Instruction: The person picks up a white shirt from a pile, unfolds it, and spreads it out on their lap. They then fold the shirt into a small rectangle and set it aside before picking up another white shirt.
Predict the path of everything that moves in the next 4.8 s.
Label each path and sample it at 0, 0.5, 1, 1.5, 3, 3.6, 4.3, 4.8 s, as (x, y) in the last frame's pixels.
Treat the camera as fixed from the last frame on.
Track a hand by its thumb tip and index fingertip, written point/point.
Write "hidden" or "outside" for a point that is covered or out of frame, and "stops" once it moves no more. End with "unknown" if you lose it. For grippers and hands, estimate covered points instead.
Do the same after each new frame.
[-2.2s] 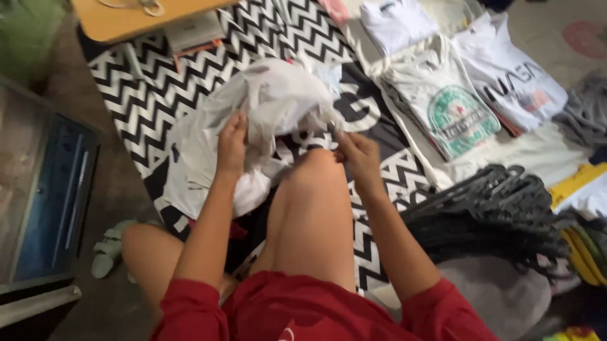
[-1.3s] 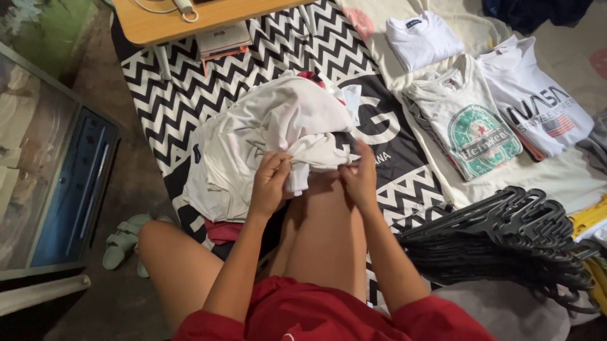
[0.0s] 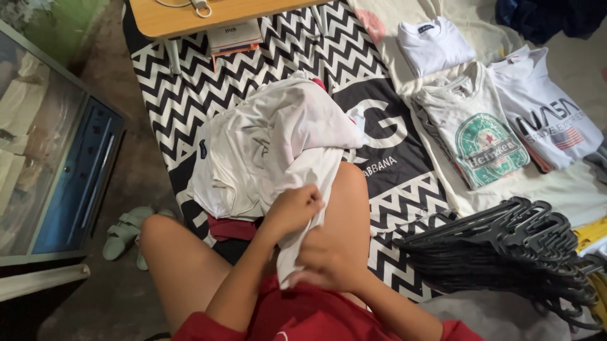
white T-shirt with pink girl print: (305, 152) (314, 155) (312, 145) (316, 156) (337, 172) (306, 162) (314, 181) (345, 176)
left hand: (323, 208)/(314, 205) (322, 190)/(325, 198) (343, 198)/(331, 185) (294, 175)/(296, 172) (225, 122)/(223, 97) (361, 236)/(355, 208) (309, 209)/(304, 190) (296, 181)/(305, 173)
right hand: (294, 282)/(303, 268) (346, 186)/(333, 174) (341, 193)/(331, 184) (363, 186)/(352, 181) (454, 207)/(465, 202) (372, 202)/(367, 193) (382, 211)/(374, 206) (377, 131)/(375, 101)

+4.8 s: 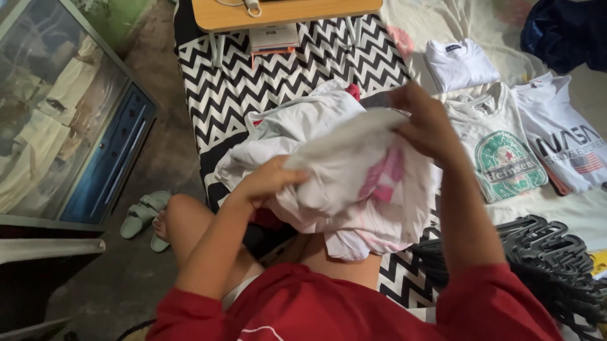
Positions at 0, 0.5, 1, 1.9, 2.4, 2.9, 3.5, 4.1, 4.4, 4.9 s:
white T-shirt with pink girl print: (356, 180) (325, 182) (345, 150) (324, 154) (298, 170) (260, 164) (255, 161) (251, 161) (265, 177) (248, 176)
left hand: (307, 182)/(316, 175) (279, 164)/(279, 139) (276, 142)/(275, 118) (267, 175)/(266, 152) (223, 131)/(244, 126) (162, 139)/(176, 131) (181, 167)/(165, 155) (231, 176)/(196, 167) (159, 184)/(92, 178) (311, 209)/(303, 196)
right hand: (390, 139)/(389, 110) (347, 158)/(346, 151) (421, 52)/(426, 51) (373, 11)/outside (281, 144)/(280, 134) (317, 159)/(316, 158) (284, 100)/(269, 76) (223, 131)/(207, 95) (327, 148)/(331, 129) (313, 194)/(298, 180)

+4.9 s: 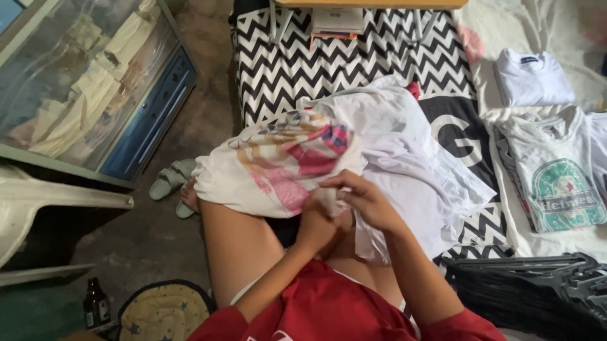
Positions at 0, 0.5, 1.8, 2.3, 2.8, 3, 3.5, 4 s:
white T-shirt with pink girl print: (280, 166) (232, 174) (186, 163) (216, 166) (220, 167) (235, 171) (244, 174) (128, 188)
left hand: (337, 207)/(331, 193) (152, 194)/(143, 184) (70, 238)/(53, 237) (88, 219)/(101, 212) (95, 228)/(79, 215) (131, 232)/(111, 221) (158, 249)/(159, 250) outside
right hand: (345, 194)/(332, 178) (321, 157)/(318, 133) (265, 74)/(262, 53) (310, 100)/(305, 100) (331, 103)/(328, 100) (332, 117)/(328, 109) (330, 142)/(330, 129) (256, 108)/(249, 106)

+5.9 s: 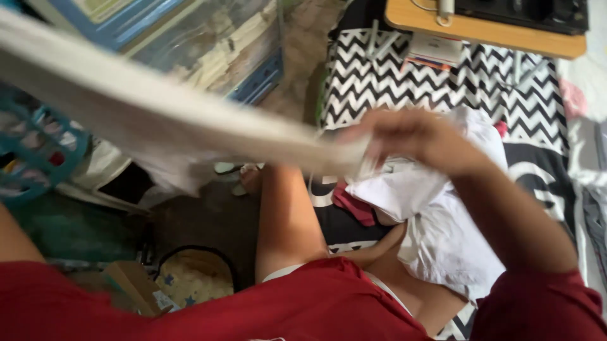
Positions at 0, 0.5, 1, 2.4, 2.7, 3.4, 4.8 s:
white T-shirt with pink girl print: (161, 118) (340, 173) (426, 198) (389, 201) (380, 182) (386, 163) (395, 147)
right hand: (374, 147)/(352, 135) outside outside outside unknown

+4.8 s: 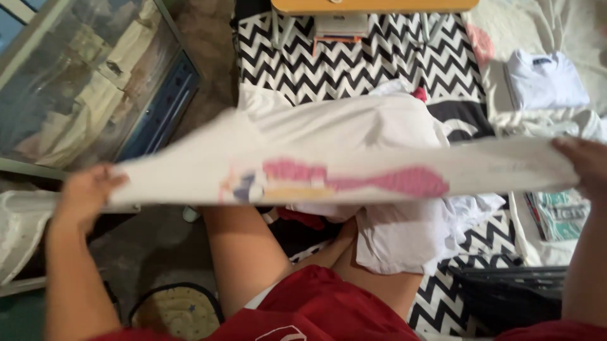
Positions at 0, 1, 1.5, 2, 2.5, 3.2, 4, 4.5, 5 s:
white T-shirt with pink girl print: (332, 156) (321, 222) (323, 220) (316, 233) (317, 231) (320, 232) (325, 227) (312, 214) (303, 237)
left hand: (124, 178)/(123, 173) (148, 299)/(143, 299) (191, 291)/(188, 282) (181, 254)/(176, 250) (196, 285)/(197, 274) (199, 262)/(192, 253) (229, 174)/(223, 180) (197, 149)/(197, 148) (149, 226)/(148, 218)
right hand: (559, 144)/(548, 143) (502, 261)/(505, 269) (481, 270)/(491, 274) (407, 213)/(404, 207) (238, 246)/(239, 228) (242, 311)/(227, 292) (423, 164)/(422, 147) (454, 148)/(462, 143) (494, 205)/(504, 205)

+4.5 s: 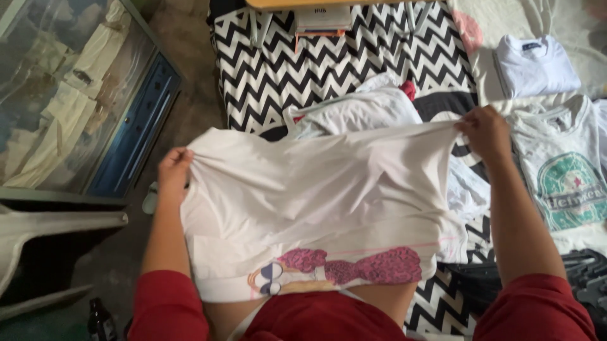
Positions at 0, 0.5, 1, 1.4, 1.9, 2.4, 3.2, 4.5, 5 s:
white T-shirt with pink girl print: (318, 210) (312, 236) (315, 262) (311, 266) (314, 265) (315, 264) (312, 258) (328, 260) (333, 266)
left hand: (192, 155)/(192, 153) (152, 240)/(150, 232) (174, 285)/(170, 281) (170, 305)/(166, 298) (171, 250)/(169, 235) (151, 262)/(152, 252) (162, 252)/(145, 241) (249, 299)/(256, 270) (364, 278)/(371, 263)
right hand: (457, 129)/(464, 123) (503, 184)/(513, 183) (481, 227)/(489, 229) (467, 246)/(475, 248) (454, 253)/(461, 249) (454, 249)/(460, 245) (464, 211)/(455, 214) (460, 217)/(450, 224) (486, 230)/(473, 225)

